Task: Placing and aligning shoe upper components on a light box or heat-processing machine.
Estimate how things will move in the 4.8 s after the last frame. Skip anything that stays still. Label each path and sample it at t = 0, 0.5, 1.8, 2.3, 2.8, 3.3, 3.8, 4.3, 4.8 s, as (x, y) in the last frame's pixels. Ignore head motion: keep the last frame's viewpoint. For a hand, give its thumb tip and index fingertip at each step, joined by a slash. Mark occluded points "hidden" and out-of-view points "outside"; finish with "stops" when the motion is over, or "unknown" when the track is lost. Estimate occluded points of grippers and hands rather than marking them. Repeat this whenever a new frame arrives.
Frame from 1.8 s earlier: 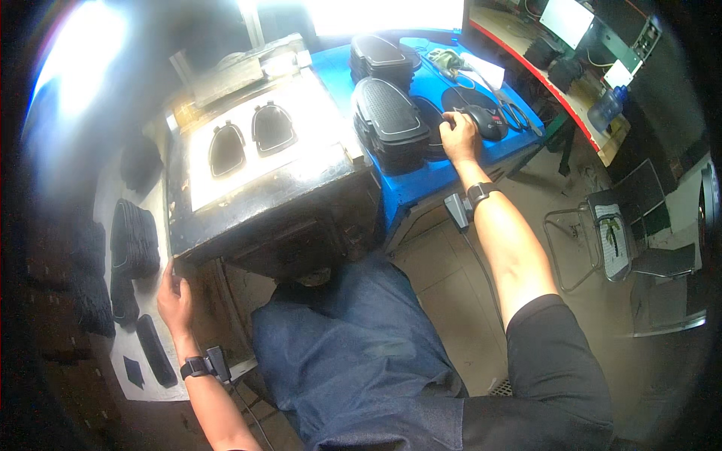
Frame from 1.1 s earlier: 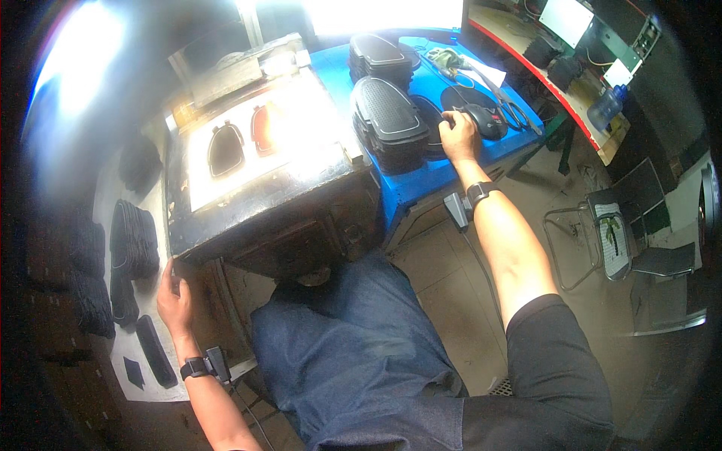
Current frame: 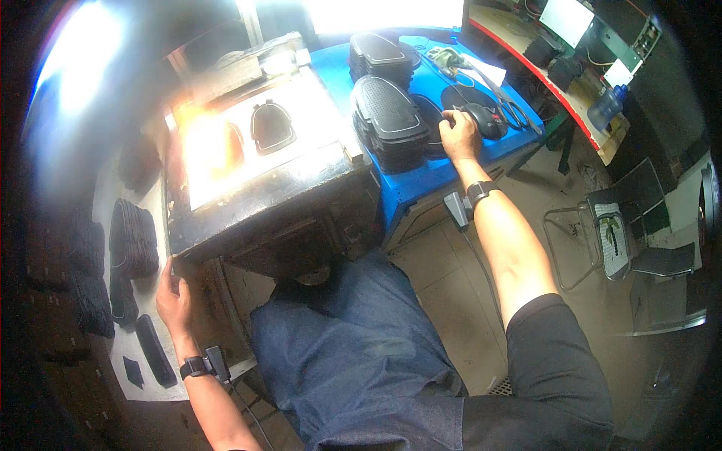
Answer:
black perforated shoe upper piece: (272, 127) (272, 127) (260, 109) (394, 76) (385, 102) stops
black stitched shoe upper piece: (431, 118) (431, 118) (431, 118) (431, 118) (431, 118) (431, 118) (427, 109) (449, 27) (267, 127)
right hand: (445, 121)/(445, 115) (449, 115)/(450, 108) (284, 101)/(285, 95) (413, 70)/(425, 55) (365, 122)/(389, 78) (433, 116)/(452, 108) (434, 126)/(446, 113) (475, 52)/(482, 38) (300, 128)/(293, 116)

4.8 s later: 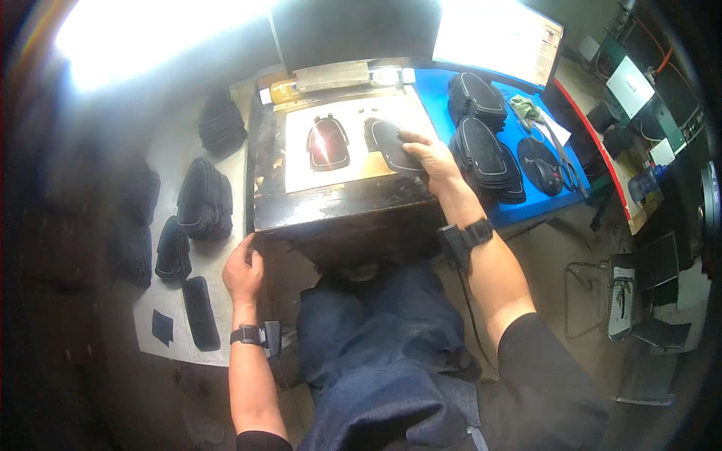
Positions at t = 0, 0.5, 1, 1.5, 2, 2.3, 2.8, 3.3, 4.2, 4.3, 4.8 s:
black stitched shoe upper piece: (397, 147) (373, 131) (378, 129) (377, 129) (375, 129) (372, 131) (375, 135) stops
right hand: (406, 148)/(399, 133) (382, 129)/(377, 120) (382, 127)/(377, 117) (382, 127)/(377, 118) (381, 125)/(376, 119) (379, 124)/(377, 123) (394, 150)/(393, 141) stops

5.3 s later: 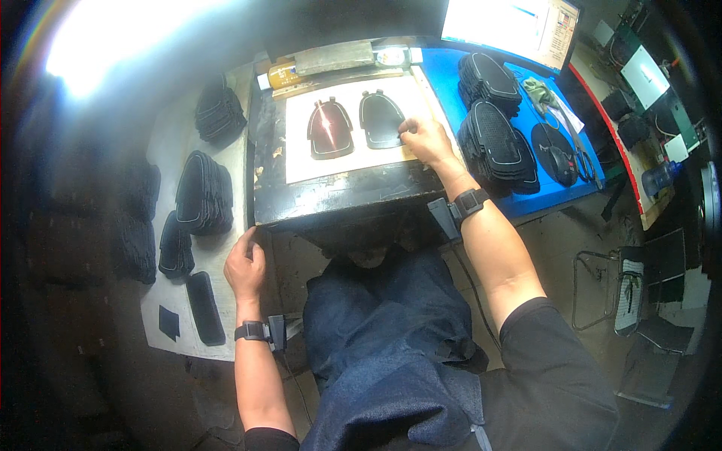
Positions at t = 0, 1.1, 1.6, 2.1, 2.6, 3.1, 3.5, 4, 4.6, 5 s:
right hand: (406, 135)/(402, 131) (478, 183)/(472, 178) (532, 161)/(538, 152) stops

